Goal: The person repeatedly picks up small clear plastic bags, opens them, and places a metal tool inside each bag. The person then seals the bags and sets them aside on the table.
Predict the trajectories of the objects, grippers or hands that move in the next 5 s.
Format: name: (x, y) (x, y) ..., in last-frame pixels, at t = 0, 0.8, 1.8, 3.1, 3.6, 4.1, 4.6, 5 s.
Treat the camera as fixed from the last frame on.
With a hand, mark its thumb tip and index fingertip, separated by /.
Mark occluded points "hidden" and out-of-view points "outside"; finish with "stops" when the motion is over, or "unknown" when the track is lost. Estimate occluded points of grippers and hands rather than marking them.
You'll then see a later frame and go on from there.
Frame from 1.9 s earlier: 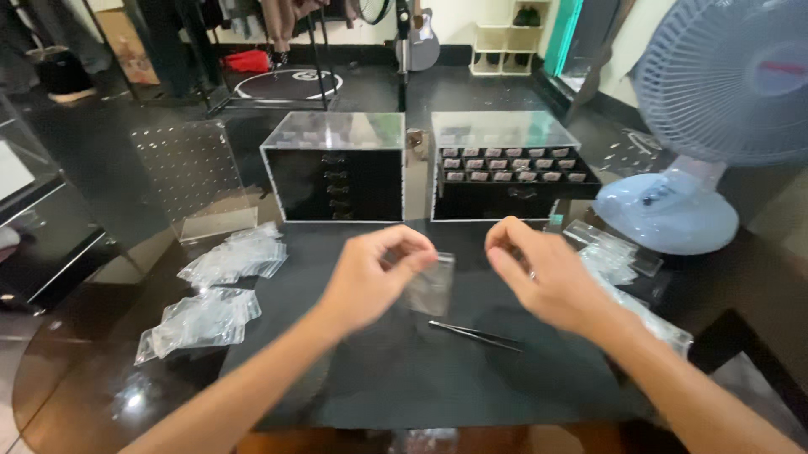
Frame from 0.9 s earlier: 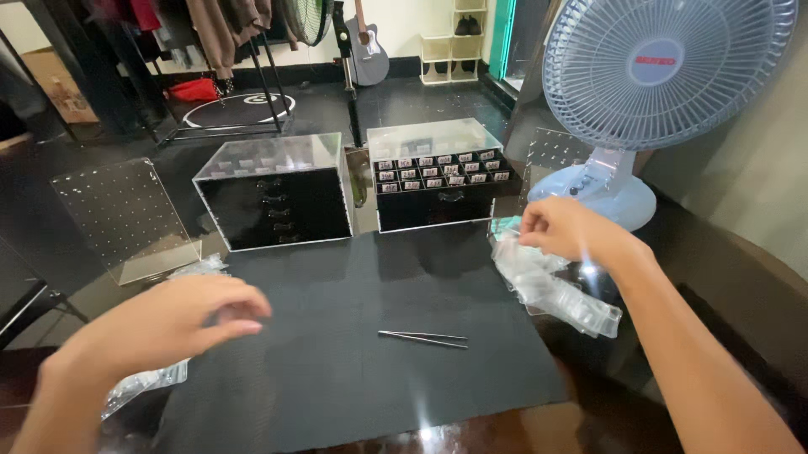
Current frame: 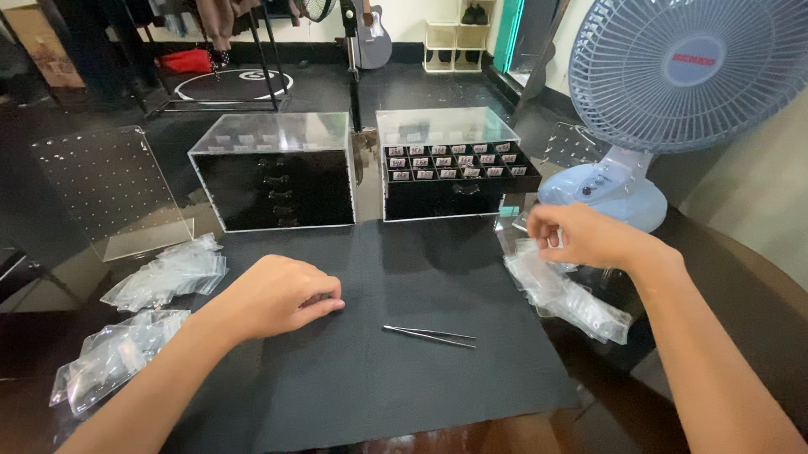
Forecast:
metal tweezers: (429, 335) (429, 335) (429, 335) (429, 335) (429, 335) (417, 335) (476, 192) (503, 154)
small clear plastic bag: (535, 247) (407, 303) (403, 310) (388, 310) (379, 315) (344, 280) (336, 273) (347, 283)
left hand: (334, 301)/(329, 303) (386, 304)/(389, 277) (388, 303)/(387, 305) (377, 303)/(388, 299) (397, 325)/(374, 306) (367, 290)/(355, 255) (359, 277)/(347, 244) (373, 289)/(363, 257)
right hand: (539, 255)/(538, 247) (418, 290)/(413, 287) (410, 292)/(404, 281) (403, 305)/(394, 308) (403, 297)/(394, 294) (407, 327)/(418, 330) (475, 213)/(461, 204) (498, 152)/(508, 153)

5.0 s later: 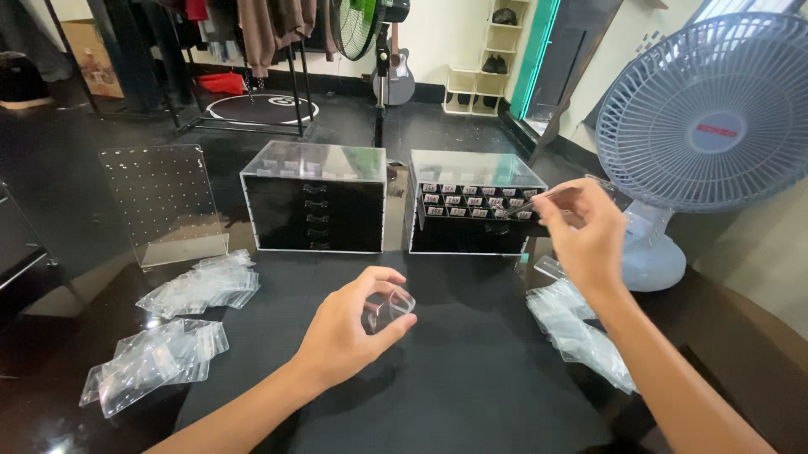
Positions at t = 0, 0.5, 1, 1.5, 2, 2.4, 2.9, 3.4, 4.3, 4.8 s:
metal tweezers: (540, 202) (542, 202) (465, 269) (451, 322) (454, 354) stops
small clear plastic bag: (386, 310) (388, 310) (394, 316) (395, 319) (425, 336) (427, 346) (428, 342) (427, 333) (335, 300) (176, 336)
left hand: (412, 319)/(402, 287) (412, 321)/(404, 288) (418, 331)/(408, 289) (404, 303)/(403, 288) (421, 321)/(418, 308) (419, 325)/(419, 334) (414, 321)/(414, 323) (416, 320)/(418, 317) (334, 290)/(335, 296) (167, 365)/(192, 319)
right hand: (537, 200)/(547, 201) (544, 196)/(555, 202) (462, 267)/(467, 265) (444, 327)/(440, 323) (434, 320)/(428, 319) (432, 323)/(430, 329) (438, 317)/(434, 319) (436, 316)/(436, 319) (560, 286)/(558, 297) (573, 291)/(566, 284)

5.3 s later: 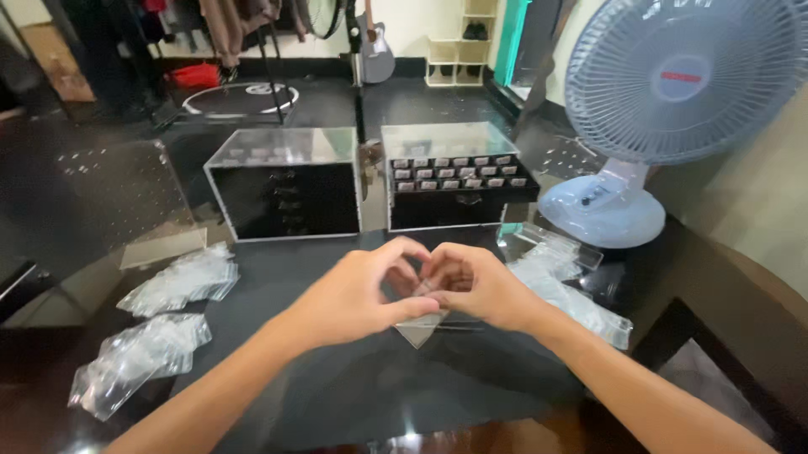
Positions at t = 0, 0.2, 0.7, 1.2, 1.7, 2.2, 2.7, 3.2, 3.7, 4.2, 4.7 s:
metal tweezers: (444, 327) (444, 327) (444, 327) (444, 327) (444, 327) (433, 323) (453, 250) (446, 257) (441, 269) (431, 271) (495, 192)
small clear plastic bag: (422, 318) (406, 312) (405, 329) (404, 306) (393, 293) (364, 271) (382, 286) (381, 284) (382, 283) (390, 286) (388, 287)
left hand: (433, 307)/(428, 264) (411, 286)/(407, 259) (401, 291)/(401, 291) (400, 296)/(396, 294) (402, 303)/(400, 268) (382, 281)/(377, 241) (399, 300)/(398, 259) (398, 296)/(397, 255) (400, 294)/(402, 254) (403, 300)/(407, 259) (406, 303)/(403, 262)
right hand: (420, 304)/(419, 277) (421, 283)/(413, 269) (417, 296)/(421, 310) (416, 288)/(413, 295) (422, 280)/(414, 282) (429, 322)/(431, 324) (442, 258)/(440, 244) (441, 260)/(438, 250) (431, 276)/(425, 263) (430, 275)/(425, 272) (493, 187)/(498, 188)

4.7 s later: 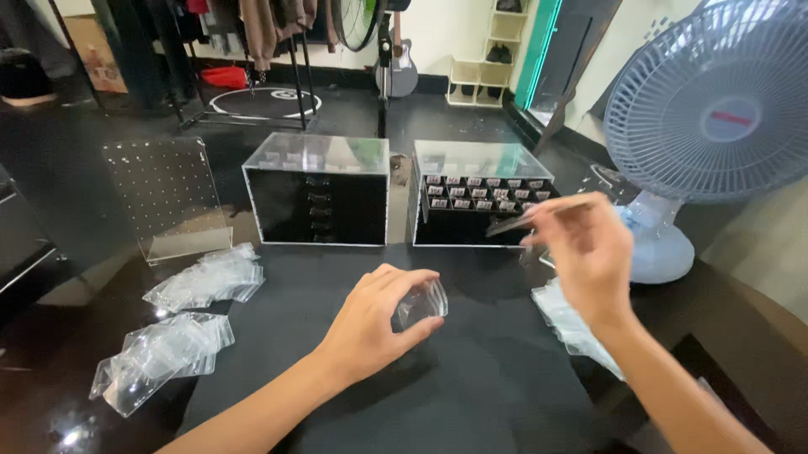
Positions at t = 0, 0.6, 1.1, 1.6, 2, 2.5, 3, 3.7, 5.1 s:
metal tweezers: (533, 217) (537, 183) (541, 185) (547, 185) (481, 234) (494, 243) (465, 297) hidden (473, 303)
small clear plastic bag: (420, 304) (421, 307) (421, 306) (419, 307) (417, 292) (413, 294) (417, 313) (437, 325) (295, 274)
left hand: (439, 322)/(437, 279) (439, 326)/(441, 283) (439, 324)/(441, 282) (438, 327)/(437, 284) (433, 310)/(428, 270) (438, 316)/(427, 278) (425, 292)/(420, 293) (431, 310)/(432, 307) (298, 247)/(325, 258)
right hand: (539, 213)/(543, 214) (536, 180)/(537, 187) (540, 182)/(540, 185) (549, 175)/(549, 183) (487, 218)/(489, 219) (502, 232)/(495, 231) (457, 308)/(449, 300) (447, 305)/(447, 309) (540, 287)/(551, 293)

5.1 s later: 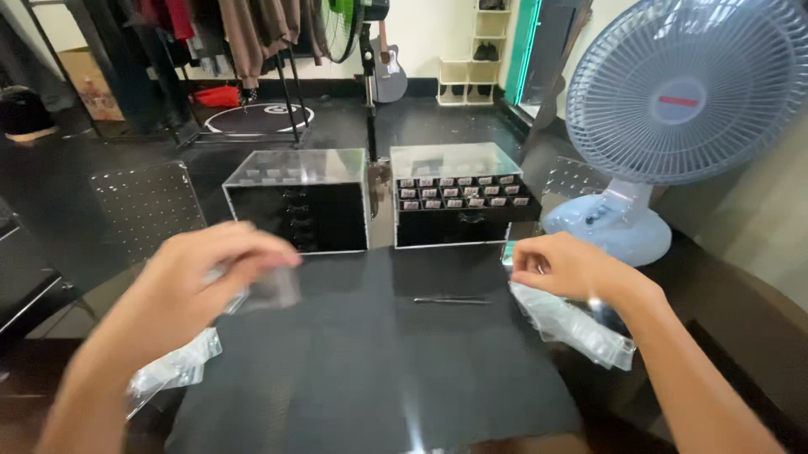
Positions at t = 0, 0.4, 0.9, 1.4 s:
small clear plastic bag: (268, 285) (164, 353) hidden hidden
small clear plastic bag: hidden hidden (539, 280) (411, 328)
left hand: (268, 260)/(296, 268) (165, 349)/(174, 339) (361, 302)/(363, 300) (415, 319)/(411, 294)
right hand: (514, 279)/(525, 284) (534, 286)/(539, 283) (549, 275)/(543, 274) (423, 304)/(420, 309)

